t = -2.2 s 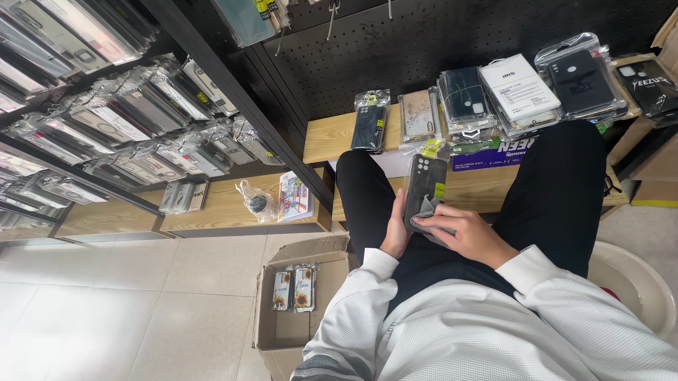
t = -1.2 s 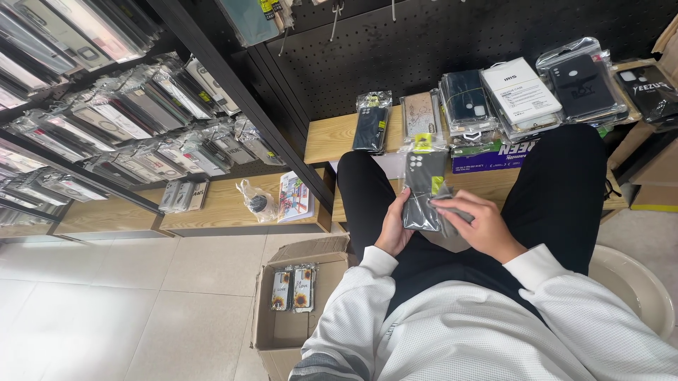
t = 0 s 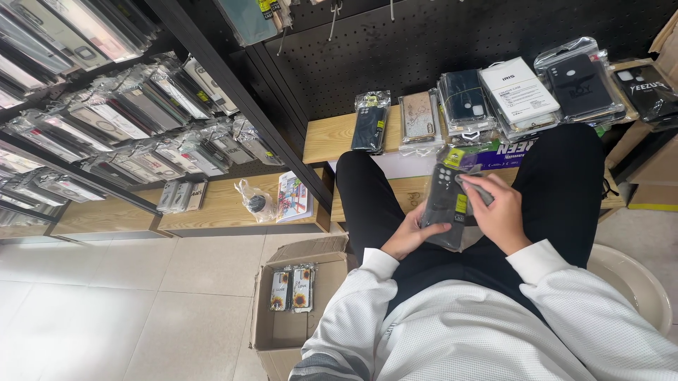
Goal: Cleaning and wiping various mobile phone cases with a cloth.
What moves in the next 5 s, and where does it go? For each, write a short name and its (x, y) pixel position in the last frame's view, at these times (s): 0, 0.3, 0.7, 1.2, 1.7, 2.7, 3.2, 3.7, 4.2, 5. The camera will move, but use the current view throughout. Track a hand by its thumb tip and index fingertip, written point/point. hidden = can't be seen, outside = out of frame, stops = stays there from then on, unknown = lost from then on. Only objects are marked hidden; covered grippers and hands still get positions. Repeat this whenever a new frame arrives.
black phone case in clear plastic sleeve: (446, 199) (452, 206) (455, 204) (438, 195) (440, 202) (439, 197) (444, 203) (437, 194) (442, 201) (424, 190)
small grey cleaning cloth: (477, 192) (481, 191) (482, 191) (444, 201) (466, 198) (439, 215) (459, 199) (430, 215) (459, 200) (444, 204)
left hand: (450, 227)/(447, 202) (453, 236)/(455, 214) (450, 235)/(456, 214) (426, 204)/(434, 196) (410, 192)/(446, 194) (408, 190)/(441, 192) (416, 197)/(452, 198) (403, 187)/(436, 186) (408, 192)/(451, 193) (414, 204)/(417, 184)
right hand: (468, 186)/(459, 178) (470, 183)/(462, 175) (470, 181)/(461, 172) (439, 210)/(428, 204) (458, 194)/(447, 184) (434, 219)/(420, 215) (453, 194)/(439, 186) (430, 222)/(418, 220) (451, 195)/(440, 185) (438, 211)/(428, 204)

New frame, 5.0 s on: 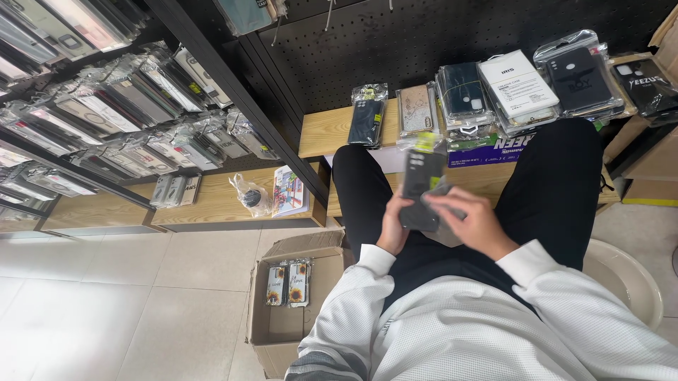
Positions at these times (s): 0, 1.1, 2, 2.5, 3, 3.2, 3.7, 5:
black phone case in clear plastic sleeve: (422, 185) (447, 201) (432, 194) (418, 183) (432, 190) (436, 191) (426, 189) (398, 171)
small grey cleaning cloth: (442, 200) (471, 185) (469, 184) (434, 203) (430, 206) (432, 204) (421, 211) (430, 209)
left hand: (411, 200)/(414, 180) (431, 220)/(444, 196) (415, 205)/(423, 201) (406, 193)/(417, 192) (416, 187)/(431, 189) (418, 179)/(431, 184) (396, 178)/(421, 183) (391, 186)/(396, 180)
right hand: (436, 207)/(426, 201) (461, 178)/(452, 164) (461, 183)/(451, 171) (432, 211)/(417, 203) (428, 215)/(413, 208) (435, 207)/(418, 196) (424, 221)/(405, 216) (430, 214)/(413, 211)

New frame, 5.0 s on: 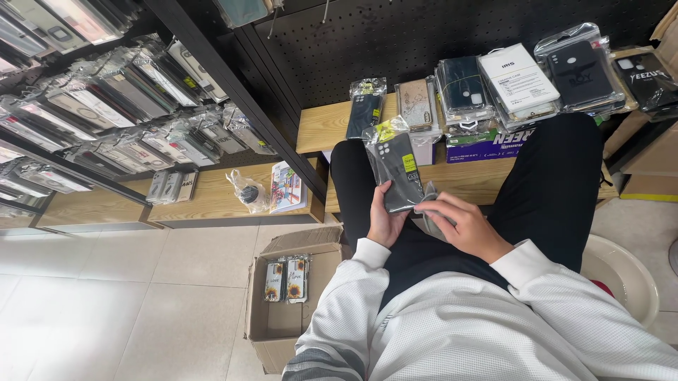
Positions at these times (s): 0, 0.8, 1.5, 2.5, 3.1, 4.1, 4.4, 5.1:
black phone case in clear plastic sleeve: (397, 167) (434, 187) (445, 192) (438, 192) (433, 187) (440, 193) (444, 200) (446, 196)
small grey cleaning cloth: (430, 206) (469, 186) (485, 179) (443, 194) (434, 203) (444, 198) (469, 185) (470, 184)
left hand: (390, 182)/(395, 177) (418, 195)/(428, 197) (425, 204)/(432, 205) (420, 180)/(450, 186) (411, 181)/(439, 182) (417, 187)/(449, 186) (437, 200)/(451, 191) (443, 207)/(446, 190)
right hand: (430, 211)/(414, 208) (460, 177)/(450, 171) (474, 169)/(463, 159) (440, 200)/(426, 192) (434, 209)/(422, 202) (441, 200)/(426, 191) (463, 177)/(451, 164) (460, 177)/(451, 165)

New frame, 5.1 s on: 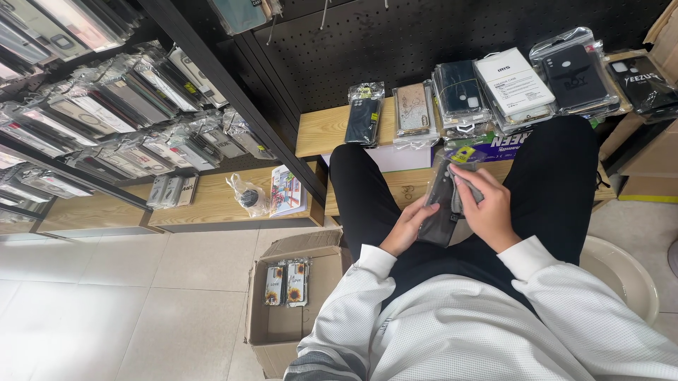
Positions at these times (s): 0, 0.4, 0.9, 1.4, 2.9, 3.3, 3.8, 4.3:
black phone case in clear plastic sleeve: (444, 198) (413, 179) (432, 187) (439, 210) (430, 198) (424, 195) (429, 201) (408, 188)
small grey cleaning cloth: (467, 185) (441, 199) (460, 191) (458, 192) (444, 207) (439, 208) (457, 172) (432, 196)
left hand: (441, 208)/(444, 191) (393, 184)/(407, 189) (419, 192)/(425, 197) (430, 196)/(447, 213) (407, 195)/(423, 201) (402, 193)/(416, 201) (407, 195)/(422, 204) (383, 187)/(395, 194)
right hand: (457, 178)/(448, 167) (436, 201)/(423, 192) (450, 189)/(439, 178) (448, 187)/(436, 174) (439, 201)/(426, 193) (438, 204)/(423, 199) (459, 183)/(444, 175) (440, 204)/(422, 198)

